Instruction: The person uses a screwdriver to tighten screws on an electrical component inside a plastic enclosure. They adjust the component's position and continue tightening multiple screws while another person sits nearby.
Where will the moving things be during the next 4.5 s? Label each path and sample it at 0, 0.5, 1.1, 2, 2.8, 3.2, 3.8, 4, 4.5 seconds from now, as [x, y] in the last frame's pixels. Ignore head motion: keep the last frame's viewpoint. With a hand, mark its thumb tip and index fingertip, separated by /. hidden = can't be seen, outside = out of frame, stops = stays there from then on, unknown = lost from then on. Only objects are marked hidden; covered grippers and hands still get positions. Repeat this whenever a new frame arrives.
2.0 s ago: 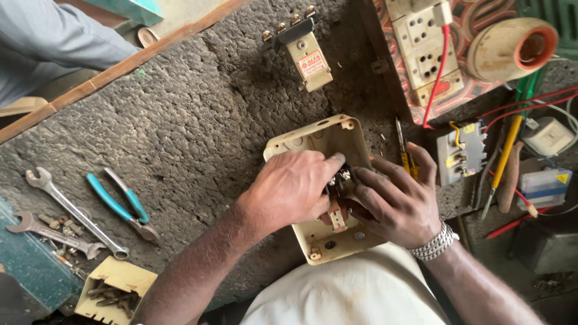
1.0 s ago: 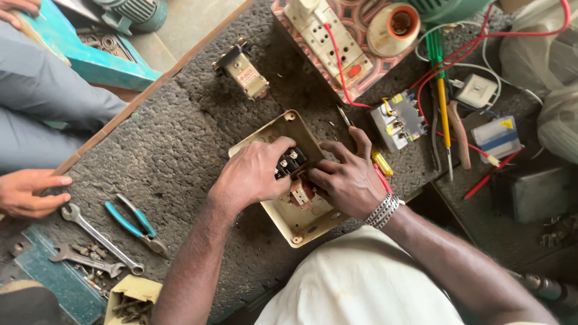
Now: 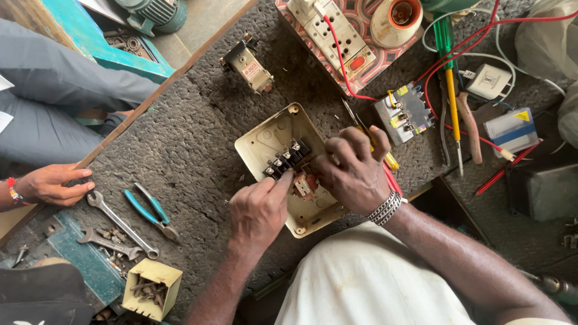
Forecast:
beige plastic enclosure: [296, 170] [292, 169] [286, 170] stops
left hand: [285, 185]/[287, 171] [286, 196]/[284, 166] [295, 158]/[295, 145] [288, 154]/[292, 150] [288, 152]/[289, 144] [284, 154]/[292, 148] [286, 153]/[290, 150] [291, 153]/[293, 147] [285, 158]/[290, 147]
right hand: [318, 177]/[317, 163] [321, 175]/[317, 154] [318, 177]/[312, 171] [309, 180]/[306, 173] [312, 175]/[302, 165] [310, 178]/[304, 168] [312, 173]/[301, 162] stops

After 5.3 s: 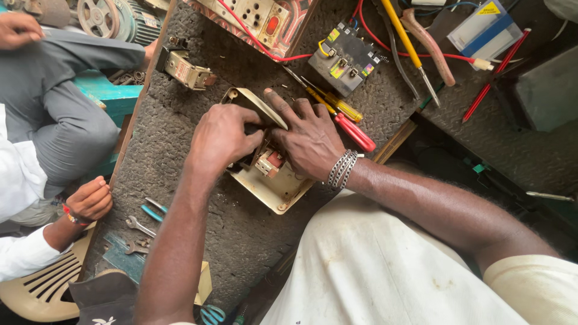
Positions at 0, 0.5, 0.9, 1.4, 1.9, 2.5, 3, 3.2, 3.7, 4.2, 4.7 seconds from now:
right hand: [290, 150]/[278, 134] [289, 158]/[274, 139] [285, 157]/[278, 143] [290, 151]/[277, 144] [290, 151]/[276, 142] [286, 149]/[277, 144] [288, 149]/[270, 133] [288, 153]/[268, 136] [286, 148]/[273, 139] [284, 150]/[275, 146] [291, 147]/[276, 140]

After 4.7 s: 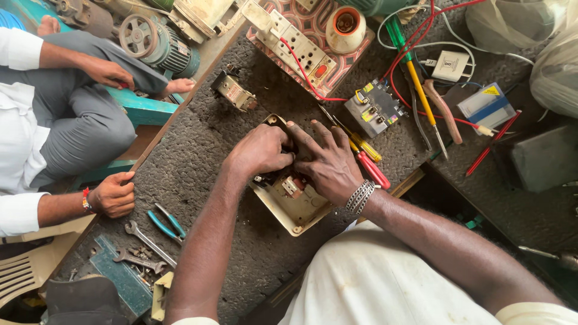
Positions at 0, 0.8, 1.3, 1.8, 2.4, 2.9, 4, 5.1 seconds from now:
beige plastic enclosure: [286, 174] [286, 174] [289, 176] [288, 175] [288, 175] [291, 175] [303, 183] [298, 190]
black contactor with pink coil: [285, 177] [285, 176] [288, 177] [287, 177] [288, 177] [287, 176] [300, 183] [302, 189]
left hand: [288, 158]/[287, 150] [290, 157]/[289, 152] [292, 159]/[293, 151] [289, 159]/[293, 149] [296, 158]/[297, 146] [257, 153]/[260, 145] [286, 163]/[282, 157] [288, 156]/[290, 153]
right hand: [307, 177]/[295, 168] [308, 174]/[301, 166] [315, 177]/[303, 170] [314, 170]/[306, 160] [307, 166]/[308, 155] [308, 166]/[288, 140] [322, 180]/[305, 153] [327, 187]/[305, 168]

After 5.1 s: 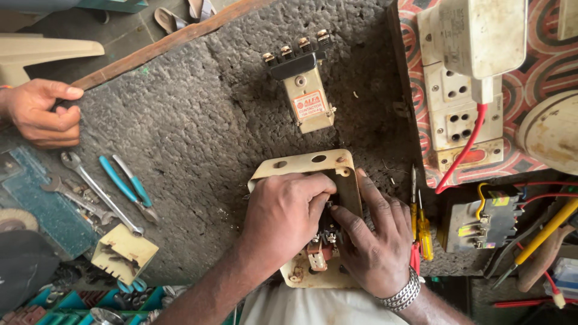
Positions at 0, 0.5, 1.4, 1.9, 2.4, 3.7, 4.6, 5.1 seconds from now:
black contactor with pink coil: [322, 238] [322, 240] [324, 241] [324, 240] [325, 240] [316, 197] [322, 180] [313, 197]
red-handled screwdriver with yellow shaft: [415, 237] [415, 237] [415, 237] [415, 237] [415, 237] [410, 213] [352, 257] [343, 244]
left hand: [326, 191]/[330, 190] [324, 195]/[324, 190] [318, 202]/[326, 193] [315, 228]/[328, 187] [319, 226]/[333, 190] [303, 217]/[347, 164] [305, 194]/[356, 150] [300, 223]/[343, 162]
right hand: [346, 230]/[337, 207] [345, 224]/[339, 206] [339, 237]/[337, 213] [337, 238]/[339, 209] [337, 241]/[343, 208] [394, 238]/[423, 233] [348, 265]/[361, 262] [339, 256]/[349, 249]

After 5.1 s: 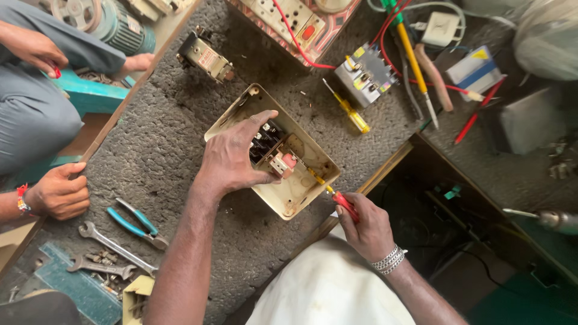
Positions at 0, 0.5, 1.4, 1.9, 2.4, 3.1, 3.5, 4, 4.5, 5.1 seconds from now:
left hand: [279, 182]/[272, 109] [284, 183]/[273, 110] [287, 175]/[273, 109] [284, 179]/[275, 112] [286, 177]/[274, 112] [269, 156]/[274, 116] stops
right hand: [338, 208]/[343, 198] [338, 209]/[342, 197] [337, 197]/[334, 193] [341, 187]/[340, 182] [338, 205]/[346, 191] [340, 198]/[345, 187] [341, 199]/[345, 188] [342, 198]/[346, 192] [340, 199]/[345, 191] [339, 195]/[338, 189]

